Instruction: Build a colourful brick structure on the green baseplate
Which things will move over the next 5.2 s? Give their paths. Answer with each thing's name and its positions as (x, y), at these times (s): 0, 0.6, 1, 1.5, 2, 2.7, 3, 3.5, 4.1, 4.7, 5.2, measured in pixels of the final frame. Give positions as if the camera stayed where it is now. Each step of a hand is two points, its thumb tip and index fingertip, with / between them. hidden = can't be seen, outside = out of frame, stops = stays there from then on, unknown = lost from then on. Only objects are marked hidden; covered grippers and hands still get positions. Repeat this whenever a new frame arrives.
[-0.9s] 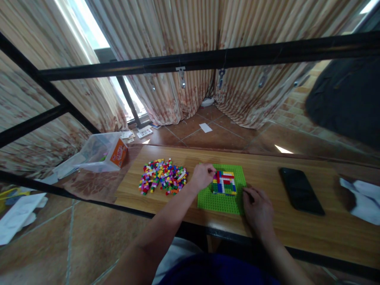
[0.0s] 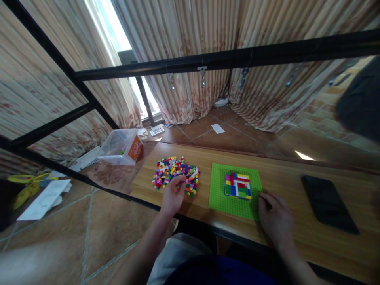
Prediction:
small pinkish-red brick: hidden hidden hidden hidden (184, 185) (226, 175) (228, 174) stops
left hand: (184, 184)/(187, 179) (182, 192)/(187, 189) (186, 191)/(188, 188) (185, 188)/(184, 188) (183, 187)/(185, 186) (223, 176)/(225, 176) (227, 176)/(228, 177) (227, 177)/(228, 170) (230, 176)/(232, 172) (230, 174)/(232, 171) (231, 171)/(234, 173)
right hand: (261, 199)/(259, 195) (261, 199)/(260, 195) (261, 199)/(260, 195) (260, 199)/(259, 195) (260, 199)/(258, 195) (261, 198)/(258, 194) (261, 197)/(258, 194) (261, 198)/(258, 194) (262, 198)/(258, 195) (260, 197)/(257, 194) (261, 197)/(258, 187)

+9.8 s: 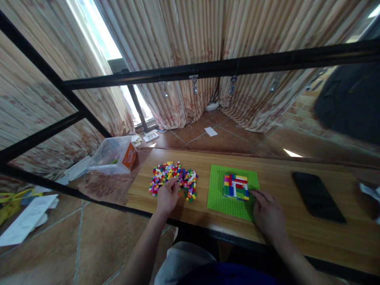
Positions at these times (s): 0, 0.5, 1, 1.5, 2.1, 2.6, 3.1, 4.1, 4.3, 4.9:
yellow brick: hidden hidden hidden (203, 179) (227, 178) stops
left hand: (178, 183)/(180, 181) (170, 183)/(171, 179) (169, 178)/(170, 177) (201, 181)/(203, 181) (223, 180)/(225, 182) (231, 184)/(229, 183) (225, 177)/(228, 180) (228, 177)/(228, 181) (222, 175)/(224, 182) (183, 193)/(185, 193)

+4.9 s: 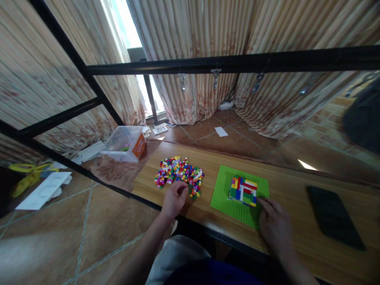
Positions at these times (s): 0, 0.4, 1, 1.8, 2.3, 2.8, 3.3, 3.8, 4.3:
long white brick: (198, 175) (197, 175) (195, 174) (200, 172) (203, 170) (201, 174) (197, 174) (206, 187) (218, 200)
small magenta brick: hidden hidden hidden hidden hidden hidden hidden (210, 193) (225, 204)
left hand: (187, 189)/(189, 189) (204, 181)/(204, 176) (189, 178)/(194, 176) (194, 176)/(197, 173) (202, 176)/(206, 173) (206, 181)/(204, 180) (205, 178)/(200, 181) (214, 191)/(209, 192) (226, 207)/(223, 209)
right hand: (263, 210)/(256, 200) (263, 210)/(256, 200) (263, 209)/(256, 200) (263, 209)/(255, 199) (263, 208)/(255, 199) (263, 209)/(255, 199) (263, 209)/(255, 199) (271, 207)/(266, 200) (227, 211)/(224, 206)

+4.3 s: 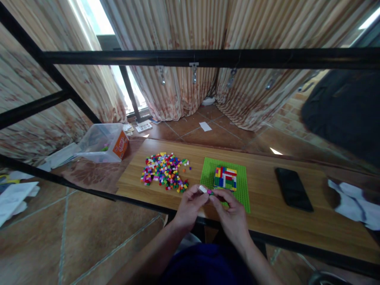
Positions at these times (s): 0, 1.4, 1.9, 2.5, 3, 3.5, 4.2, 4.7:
long white brick: (203, 189) (203, 197) (203, 198) (203, 197) (200, 194) (199, 193) (202, 195) (203, 196)
small magenta brick: (210, 192) (216, 171) (216, 171) (216, 170) (215, 170) (215, 170) (215, 170) hidden
small pink brick: hidden (206, 201) (206, 201) (207, 200) (204, 197) (203, 196) (209, 192) (224, 174)
left hand: (211, 194)/(208, 196) (207, 201)/(206, 203) (207, 201)/(207, 203) (207, 202)/(206, 203) (204, 197)/(204, 200) stops
right hand: (211, 198)/(209, 194) (218, 168)/(218, 170) (219, 169)/(218, 170) (218, 171)/(218, 171) (221, 178)/(218, 178) (205, 195)/(202, 193) (212, 193)/(208, 193) (227, 173)/(225, 175)

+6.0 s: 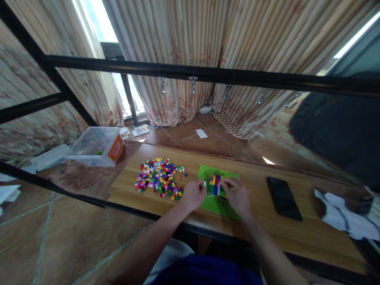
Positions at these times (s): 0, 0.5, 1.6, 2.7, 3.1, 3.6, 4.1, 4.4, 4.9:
long white brick: (204, 184) (205, 180) (212, 186) (212, 185) stops
left hand: (203, 189)/(207, 191) (204, 184)/(208, 185) (205, 190)/(207, 186) (213, 190)/(213, 182) (211, 190)/(213, 182) (209, 191)/(210, 183) (190, 202)/(195, 195) (176, 200)/(180, 195) (169, 200)/(174, 196)
right hand: (222, 182)/(220, 182) (237, 196)/(234, 196) (210, 193)/(211, 180) (214, 194)/(211, 181) (214, 194)/(211, 182) (216, 195)/(217, 179) (240, 206)/(245, 196) (223, 201)/(229, 190) (225, 196)/(227, 185)

